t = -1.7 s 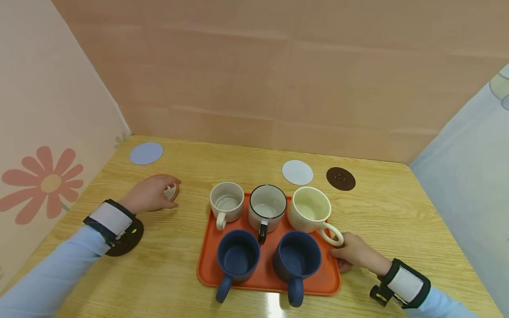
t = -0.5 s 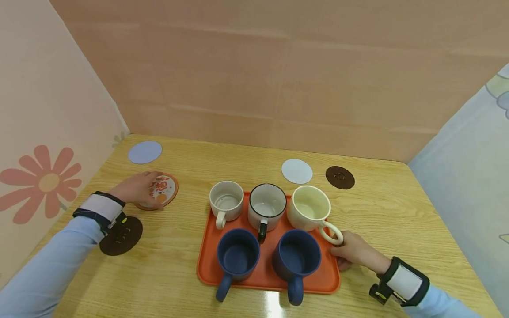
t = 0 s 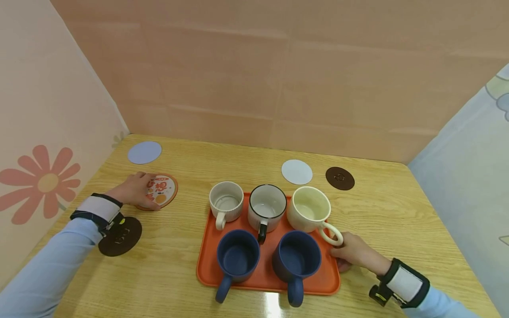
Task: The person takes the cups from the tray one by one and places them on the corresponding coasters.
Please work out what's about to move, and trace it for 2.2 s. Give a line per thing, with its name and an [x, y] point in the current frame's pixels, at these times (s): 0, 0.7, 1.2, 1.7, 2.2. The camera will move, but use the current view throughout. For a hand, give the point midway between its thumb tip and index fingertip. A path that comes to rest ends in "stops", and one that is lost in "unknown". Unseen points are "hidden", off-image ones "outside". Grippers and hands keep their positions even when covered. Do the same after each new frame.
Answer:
round coaster with orange lettering: [157, 191] [158, 191] [161, 190] [166, 187] hidden

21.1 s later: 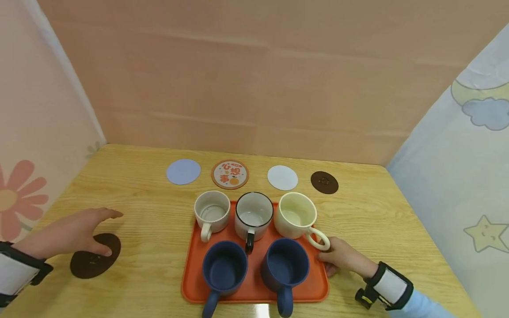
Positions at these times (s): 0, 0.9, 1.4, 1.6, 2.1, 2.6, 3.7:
dark brown round coaster: [95, 255] [101, 253] [107, 247] [111, 243] [117, 233] [123, 218] [135, 197]
left hand: [115, 238] [106, 258] [112, 252] [115, 248] [121, 238] [129, 222] [138, 198]

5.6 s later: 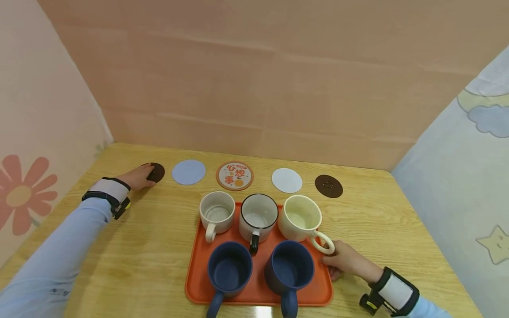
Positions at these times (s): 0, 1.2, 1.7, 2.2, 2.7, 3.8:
left hand: [153, 176] [160, 169] [180, 198] [186, 223] [191, 244] [196, 259]
right hand: [326, 265] [325, 265] [325, 265] [326, 265] [326, 265] [328, 251]

